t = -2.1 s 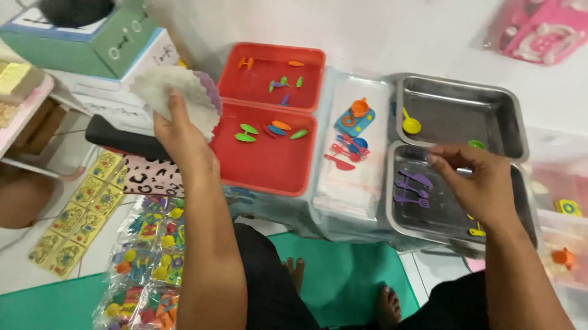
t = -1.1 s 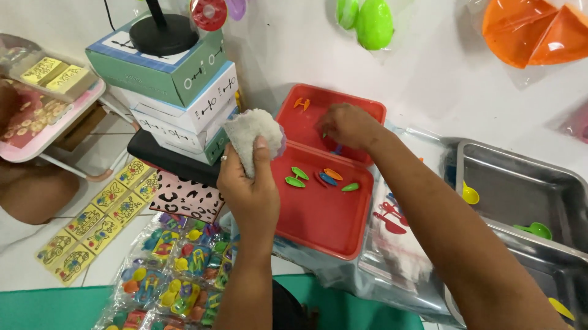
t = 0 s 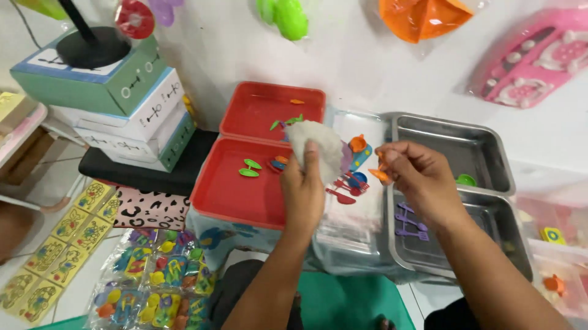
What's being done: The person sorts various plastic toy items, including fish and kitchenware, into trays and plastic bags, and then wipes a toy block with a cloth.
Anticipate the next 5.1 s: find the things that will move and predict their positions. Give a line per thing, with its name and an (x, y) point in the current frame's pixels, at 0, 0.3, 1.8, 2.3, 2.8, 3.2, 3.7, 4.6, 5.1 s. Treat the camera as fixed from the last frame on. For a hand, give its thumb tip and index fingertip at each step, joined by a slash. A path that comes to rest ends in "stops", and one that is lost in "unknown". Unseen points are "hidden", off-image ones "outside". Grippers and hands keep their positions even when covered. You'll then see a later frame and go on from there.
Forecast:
grey and purple cloth: (319, 149) (399, 184) (428, 199) (400, 180) (420, 203) (431, 210) (421, 201) (417, 199) (377, 178)
joined pair of orange toy carrots: (380, 173) (422, 183) (441, 186) (441, 193) hidden hidden hidden (431, 186) (448, 169)
left hand: (312, 149)/(319, 152) (394, 176)/(403, 188) (421, 184)/(428, 190) (387, 175)/(401, 170) (422, 207)/(421, 195) (437, 206)/(427, 204) (431, 200)/(424, 187) (423, 206)/(418, 185) (385, 172)/(377, 168)
right hand: (390, 153)/(378, 150) (425, 193)/(430, 177) (437, 198)/(434, 183) (444, 200)/(448, 183) (436, 211)/(433, 195) (436, 205)/(435, 195) (436, 198)/(431, 183) (432, 197)/(432, 185) (459, 170)/(473, 161)

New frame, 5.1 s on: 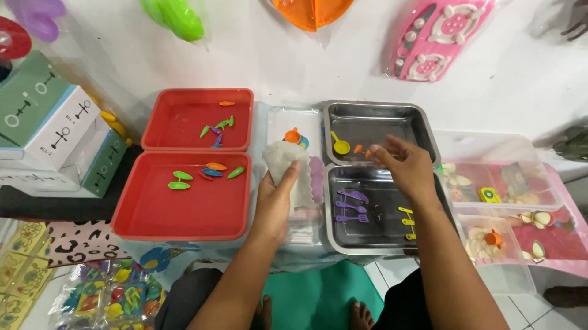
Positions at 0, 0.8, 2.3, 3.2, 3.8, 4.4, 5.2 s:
grey and purple cloth: (292, 171) (205, 152) (361, 176) (373, 158) (346, 181) (354, 192) (348, 198)
joined pair of orange toy carrots: (363, 151) hidden (292, 172) stops
joined pair of green toy vegetables: (180, 181) (180, 181) hidden (296, 172) (335, 177) hidden hidden
left hand: (296, 164)/(294, 161) (197, 143)/(202, 141) (186, 167)/(191, 158) (298, 184)/(297, 171) (344, 184)/(339, 165) (340, 200)/(345, 184) (332, 195)/(338, 182)
right hand: (372, 150)/(387, 140) (355, 154)/(355, 151) (371, 175)/(371, 170) (371, 169)/(375, 159) (356, 191)/(351, 179) (351, 184)/(356, 193) (347, 186)/(346, 194)

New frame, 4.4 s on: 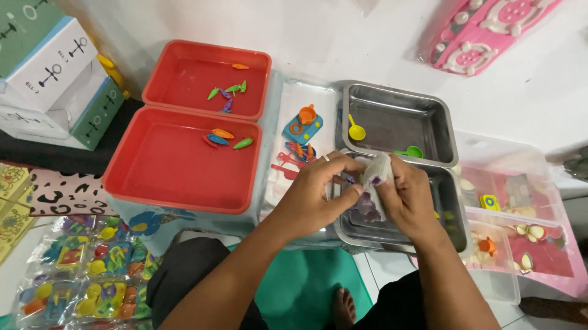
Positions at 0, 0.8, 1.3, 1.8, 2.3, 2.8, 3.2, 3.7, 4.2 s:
grey and purple cloth: (375, 183) (367, 190) (368, 188) (362, 186) (379, 155) (374, 177) (382, 176) (371, 178) (378, 179)
joined pair of green toy vegetables: hidden hidden (352, 170) (355, 170) (335, 151) (362, 161) (367, 172) (359, 163) (362, 173)
left hand: (360, 191)/(368, 174) (350, 183)/(359, 171) (353, 185)/(364, 166) (359, 179)/(359, 163) (340, 157)/(336, 144) (364, 175)/(367, 158) (372, 180)/(369, 162) (363, 178)/(366, 154) (366, 186)/(369, 163)
right hand: (374, 175)/(376, 185) (368, 176)/(364, 185) (370, 180)/(371, 185) (364, 184)/(363, 189) (386, 180)/(387, 193) (369, 174)/(376, 162) (385, 162)/(371, 179) (360, 179)/(366, 171) (378, 166)/(371, 185)

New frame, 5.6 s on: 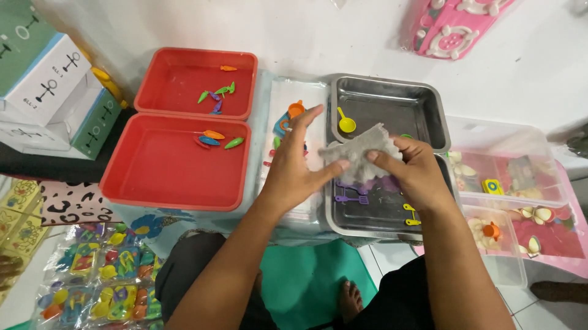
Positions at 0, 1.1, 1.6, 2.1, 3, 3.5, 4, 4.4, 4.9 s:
grey and purple cloth: (363, 156) (357, 153) (348, 153) (353, 180) (337, 159) (348, 167) (335, 169) (344, 186) (355, 107)
left hand: (348, 165)/(321, 109) (341, 148)/(347, 134) (360, 168)/(352, 139) (348, 182)/(350, 171) (319, 154)/(317, 156) (324, 155)/(328, 144) (326, 155)/(327, 152) (333, 189)/(339, 174) (283, 152)/(286, 143)
right hand: (372, 161)/(372, 151) (375, 143)/(382, 147) (387, 136)/(366, 140) (379, 159)/(382, 152) (365, 170)/(373, 135) (363, 158)/(362, 162) (347, 166)/(353, 152) (343, 200)/(338, 173) (357, 76)/(355, 71)

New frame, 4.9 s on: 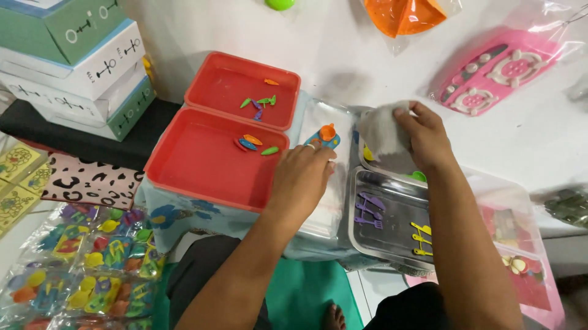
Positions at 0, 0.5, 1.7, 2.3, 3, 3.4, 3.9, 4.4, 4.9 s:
grey and purple cloth: (386, 138) (361, 115) stops
clear plastic bag: hidden hidden (333, 199) (337, 143) (330, 193) (376, 192) (385, 181) (371, 181) (356, 170)
left hand: (332, 165)/(334, 158) (318, 189)/(326, 185) (318, 171)/(321, 170) (308, 155)/(312, 152) (342, 182)/(343, 180) (364, 183)/(353, 148) (361, 175)/(360, 166) (363, 176)/(365, 170) (347, 152)/(340, 143)
right hand: (400, 112)/(397, 107) (338, 183)/(334, 177) (348, 163)/(333, 177) (378, 153)/(356, 149) (335, 231)/(372, 155) (370, 178)/(363, 178) (392, 176)/(406, 165) (377, 189)/(381, 181) (362, 203)/(370, 187)

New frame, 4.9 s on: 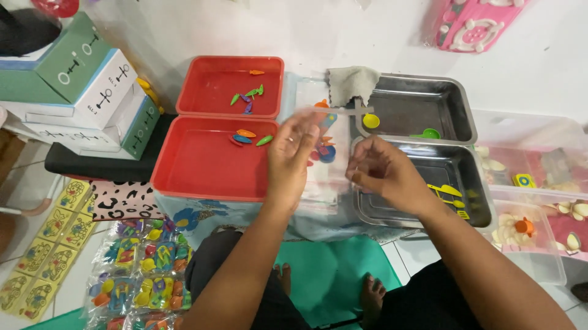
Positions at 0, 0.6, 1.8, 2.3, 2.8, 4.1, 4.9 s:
clear plastic bag: (331, 147) (325, 141) (284, 144) (288, 143) (331, 147) (309, 155) (320, 163)
blue toy stove: (325, 119) hidden hidden (325, 105) (404, 127) (357, 113) (347, 120)
left hand: (315, 130)/(310, 122) (313, 135)/(329, 129) (278, 144)/(281, 134) (280, 137)/(284, 126) (319, 140)/(321, 134) (319, 152)/(323, 143) (324, 156)/(329, 152)
right hand: (351, 178)/(356, 159) (334, 186)/(373, 122) (332, 122)/(324, 89) (319, 106)/(332, 96) (403, 130)/(416, 90) (369, 126)/(382, 101) (363, 131)/(374, 101)

